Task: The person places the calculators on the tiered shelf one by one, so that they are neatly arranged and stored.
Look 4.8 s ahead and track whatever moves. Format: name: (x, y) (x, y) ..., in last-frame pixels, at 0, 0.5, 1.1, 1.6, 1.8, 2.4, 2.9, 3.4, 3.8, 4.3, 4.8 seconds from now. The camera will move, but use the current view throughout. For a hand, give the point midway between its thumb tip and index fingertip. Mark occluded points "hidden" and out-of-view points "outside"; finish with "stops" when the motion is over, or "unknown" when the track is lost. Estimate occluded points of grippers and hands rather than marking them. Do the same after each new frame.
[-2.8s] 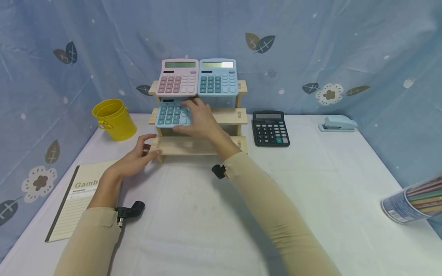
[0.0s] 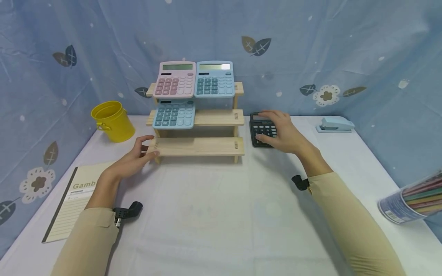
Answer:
black calculator: (267, 130) (267, 130) (267, 130) (267, 130) (269, 128) (274, 125) (268, 124) (245, 128) (231, 128) (218, 126) (215, 122)
right hand: (260, 126) (261, 122) (261, 125) (264, 126) (268, 122) (274, 121) (268, 122) (244, 129) (230, 132) (216, 129) (213, 125)

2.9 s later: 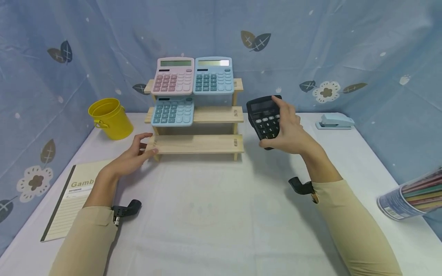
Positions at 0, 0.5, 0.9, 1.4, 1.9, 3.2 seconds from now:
black calculator: (268, 122) (244, 125) (231, 126) (217, 123) (214, 120) (212, 111)
right hand: (267, 119) (244, 126) (230, 129) (215, 126) (212, 122) (210, 115)

